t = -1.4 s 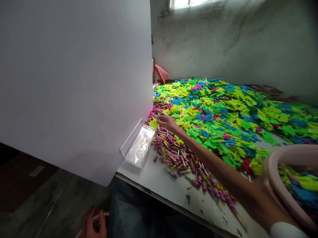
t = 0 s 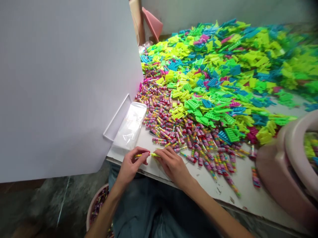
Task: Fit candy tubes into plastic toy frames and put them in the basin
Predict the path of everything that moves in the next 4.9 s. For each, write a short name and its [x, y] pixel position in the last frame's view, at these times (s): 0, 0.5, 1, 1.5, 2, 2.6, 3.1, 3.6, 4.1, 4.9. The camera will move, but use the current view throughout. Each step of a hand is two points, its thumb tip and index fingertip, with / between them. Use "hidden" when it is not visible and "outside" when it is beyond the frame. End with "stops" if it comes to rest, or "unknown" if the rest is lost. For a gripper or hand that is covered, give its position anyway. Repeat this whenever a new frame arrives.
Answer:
yellow plastic toy frame: [155, 155] [155, 155] [155, 155] [154, 156] [154, 155] [154, 155] [156, 155] [159, 160] [160, 159] [170, 161]
pink candy tube: [143, 155] [144, 154] [144, 154] [144, 154] [145, 153] [145, 154] [145, 153] [151, 152] [153, 154] [163, 158]
left hand: [149, 153]/[150, 153] [151, 153]/[151, 153] [152, 153]/[151, 154] [151, 153]/[151, 155] [152, 152]/[150, 155] [152, 153]/[150, 155] [151, 151]/[150, 154] [165, 169]/[152, 157] [163, 166]/[155, 160] [172, 171]/[165, 165]
right hand: [158, 157]/[152, 155] [159, 157]/[153, 155] [159, 158]/[153, 156] [159, 158]/[153, 157] [159, 158]/[152, 156] [160, 158]/[152, 156] [157, 155]/[155, 152] [158, 152]/[157, 152] [160, 152]/[158, 151] [172, 154]/[170, 154]

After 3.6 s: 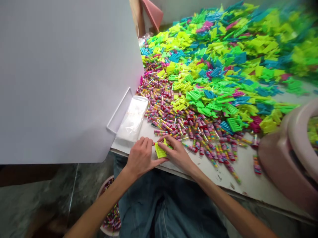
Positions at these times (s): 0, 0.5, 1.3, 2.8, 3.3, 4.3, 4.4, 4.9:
yellow plastic toy frame: [160, 150] [162, 150] [171, 151] outside outside outside outside hidden
green plastic toy frame: hidden hidden hidden [213, 111] [177, 138] [174, 156] [173, 158] [168, 163]
pink candy tube: [153, 143] [154, 145] [164, 148] hidden hidden hidden hidden hidden
pink candy tube: hidden hidden hidden [156, 121] [158, 138] [160, 149] [161, 150] [157, 154]
left hand: [167, 158]/[154, 148] [164, 155]/[157, 150] [173, 159]/[166, 155] [162, 121]/[160, 120] [165, 140]/[164, 137] [163, 151]/[166, 153] [162, 153]/[165, 154] [158, 159]/[159, 153]
right hand: [159, 143]/[158, 143] [161, 143]/[160, 142] [172, 143]/[171, 144] [230, 112]/[220, 115] [177, 138]/[174, 138] [170, 152]/[170, 155] [170, 152]/[171, 158] [165, 156]/[166, 161]

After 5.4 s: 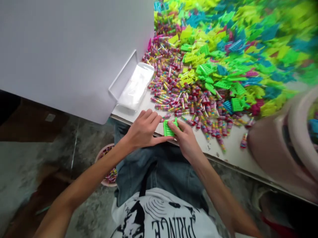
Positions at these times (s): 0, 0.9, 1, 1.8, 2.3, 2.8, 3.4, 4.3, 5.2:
green plastic toy frame: [170, 128] hidden hidden outside stops
green plastic toy frame: hidden hidden hidden [239, 76] [183, 106] [193, 108] [196, 109] [194, 112] [182, 117]
pink candy tube: hidden [164, 115] [164, 115] [157, 107] [167, 99] [176, 97] [182, 96] [178, 102] [169, 110]
left hand: [171, 138]/[160, 123] [158, 116]/[158, 110] [163, 118]/[163, 112] [159, 110]/[156, 105] [170, 98]/[171, 97] [179, 96]/[181, 97] [184, 100]/[187, 97] [179, 101]/[180, 104] [170, 111]/[173, 112]

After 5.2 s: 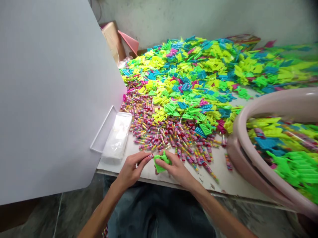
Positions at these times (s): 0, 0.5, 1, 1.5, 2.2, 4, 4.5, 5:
left hand: [150, 158]/[154, 157] [160, 164]/[154, 153] [161, 167]/[154, 157] [160, 168]/[153, 159] [161, 168]/[154, 155] [146, 146]/[147, 138] [148, 148]/[152, 143] [140, 144]/[138, 139]

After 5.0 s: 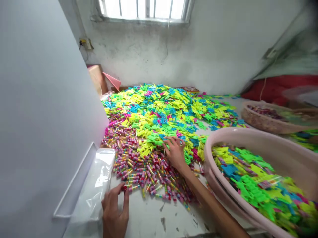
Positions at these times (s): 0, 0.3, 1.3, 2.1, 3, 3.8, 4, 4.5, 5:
green plastic toy frame: hidden [168, 155] [170, 199] [171, 199] [162, 210] [185, 192] hidden hidden hidden
green plastic toy frame: hidden hidden hidden hidden hidden hidden hidden [177, 144] [160, 189]
pink candy tube: [126, 188] [126, 188] [151, 188] [155, 193] [149, 198] [172, 190] hidden hidden hidden
pink candy tube: hidden hidden hidden hidden hidden hidden hidden [125, 193] [138, 193]
left hand: [128, 191]/[125, 185] [127, 193]/[126, 185] [155, 189]/[156, 183] [157, 192]/[158, 200] [163, 218]/[153, 205] [150, 205]/[147, 191] [138, 193]/[137, 186] [130, 194]/[125, 191] [141, 192]/[138, 191]
right hand: [164, 145]/[163, 144] [171, 150]/[171, 150] [164, 199]/[163, 195] [166, 200]/[165, 203] [156, 204]/[154, 204] [187, 189]/[182, 184] [240, 176]/[211, 161] [175, 147]/[172, 145] [161, 186]/[162, 182]

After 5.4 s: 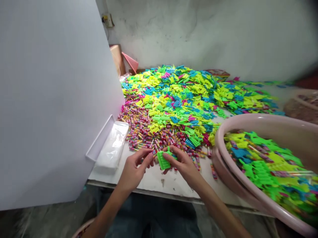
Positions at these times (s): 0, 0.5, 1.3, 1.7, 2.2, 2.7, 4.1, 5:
green plastic toy frame: [165, 159] [165, 159] [161, 161] [160, 163] [159, 166] [160, 164] hidden hidden
green plastic toy frame: hidden hidden hidden hidden hidden hidden [175, 149] [165, 160]
left hand: [152, 154]/[154, 152] [151, 153]/[153, 150] [154, 163]/[153, 154] [162, 171]/[154, 161] [161, 173]/[153, 165] [159, 170]/[154, 163] [154, 149]/[156, 147] [157, 152]/[157, 151]
right hand: [165, 153]/[163, 156] [163, 153]/[167, 158] [158, 153]/[160, 158] [159, 155]/[160, 159] [158, 159]/[158, 164] [160, 159]/[158, 162] [169, 149]/[170, 145] [168, 153]/[162, 148]

